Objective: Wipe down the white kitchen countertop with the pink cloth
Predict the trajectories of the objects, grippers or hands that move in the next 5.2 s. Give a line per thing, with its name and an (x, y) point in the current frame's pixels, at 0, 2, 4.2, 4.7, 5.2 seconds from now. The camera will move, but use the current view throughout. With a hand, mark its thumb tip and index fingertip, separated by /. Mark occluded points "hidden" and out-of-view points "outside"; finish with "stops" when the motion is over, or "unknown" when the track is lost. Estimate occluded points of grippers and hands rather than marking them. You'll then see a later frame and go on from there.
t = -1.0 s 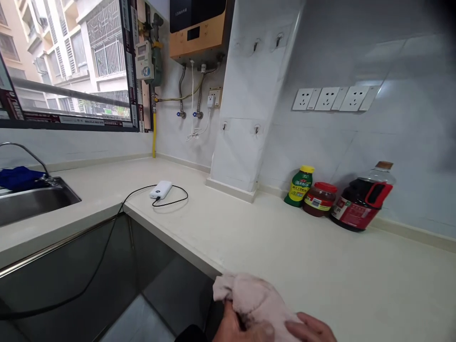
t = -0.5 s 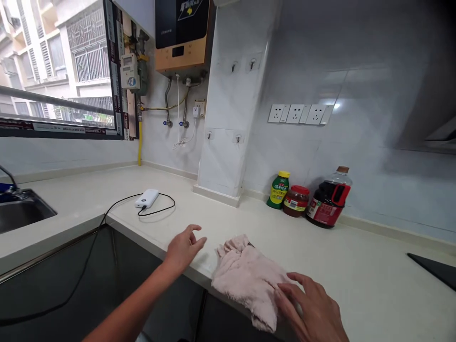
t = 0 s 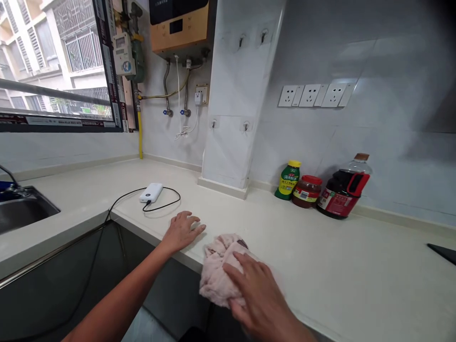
pink cloth: (228, 271) outside outside (268, 276) outside
left hand: (202, 228)/(200, 224) (232, 246)/(233, 241) (237, 252)/(233, 240) (233, 248)/(231, 238) (237, 251)/(232, 239)
right hand: (233, 301)/(221, 268) outside outside (284, 311)/(269, 272) outside

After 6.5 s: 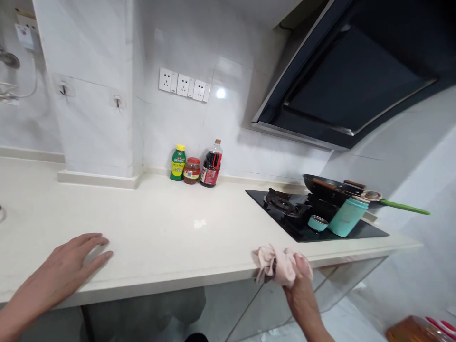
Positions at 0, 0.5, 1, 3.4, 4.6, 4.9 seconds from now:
pink cloth: (281, 265) (345, 290) (280, 247) (226, 222) (270, 245) (187, 262)
right hand: (283, 275)/(289, 258) (351, 277)/(350, 272) (291, 242)/(290, 238) (214, 226)/(215, 215) (257, 243)/(252, 232) (176, 286)/(170, 258)

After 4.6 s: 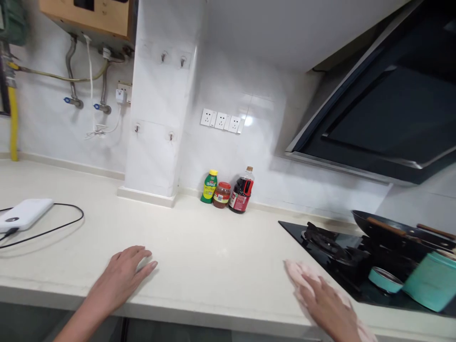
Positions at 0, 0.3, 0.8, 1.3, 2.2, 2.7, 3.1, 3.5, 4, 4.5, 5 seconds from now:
pink cloth: (321, 296) (223, 293) (266, 259) (244, 254) (205, 244) (191, 233) (160, 272) (273, 269) (205, 261) (213, 293) (296, 307)
left hand: (152, 264)/(151, 258) (152, 265)/(150, 258) (151, 269)/(152, 261) (151, 272)/(154, 261) (146, 263)/(149, 252) (145, 258)/(147, 246) (139, 253)/(143, 242) (146, 255)/(148, 251) (145, 255)/(149, 251) (146, 253)/(147, 252) (150, 258)/(150, 253)
right hand: (302, 290)/(294, 273) (211, 320)/(206, 286) (261, 270)/(254, 259) unknown

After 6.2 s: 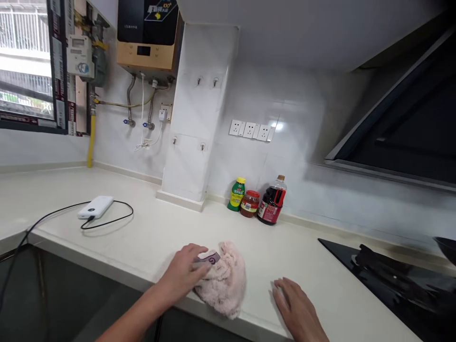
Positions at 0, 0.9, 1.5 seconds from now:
pink cloth: (222, 278) (222, 233) (186, 266)
left hand: (207, 265)/(208, 252) (216, 196)/(214, 195) (175, 230)/(172, 223)

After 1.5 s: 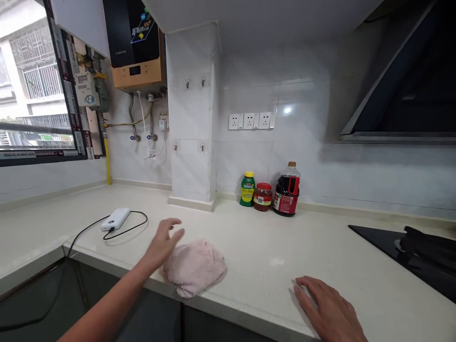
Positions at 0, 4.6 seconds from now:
pink cloth: (196, 266) (240, 286)
left hand: (181, 232)/(179, 226) (265, 313)/(253, 281)

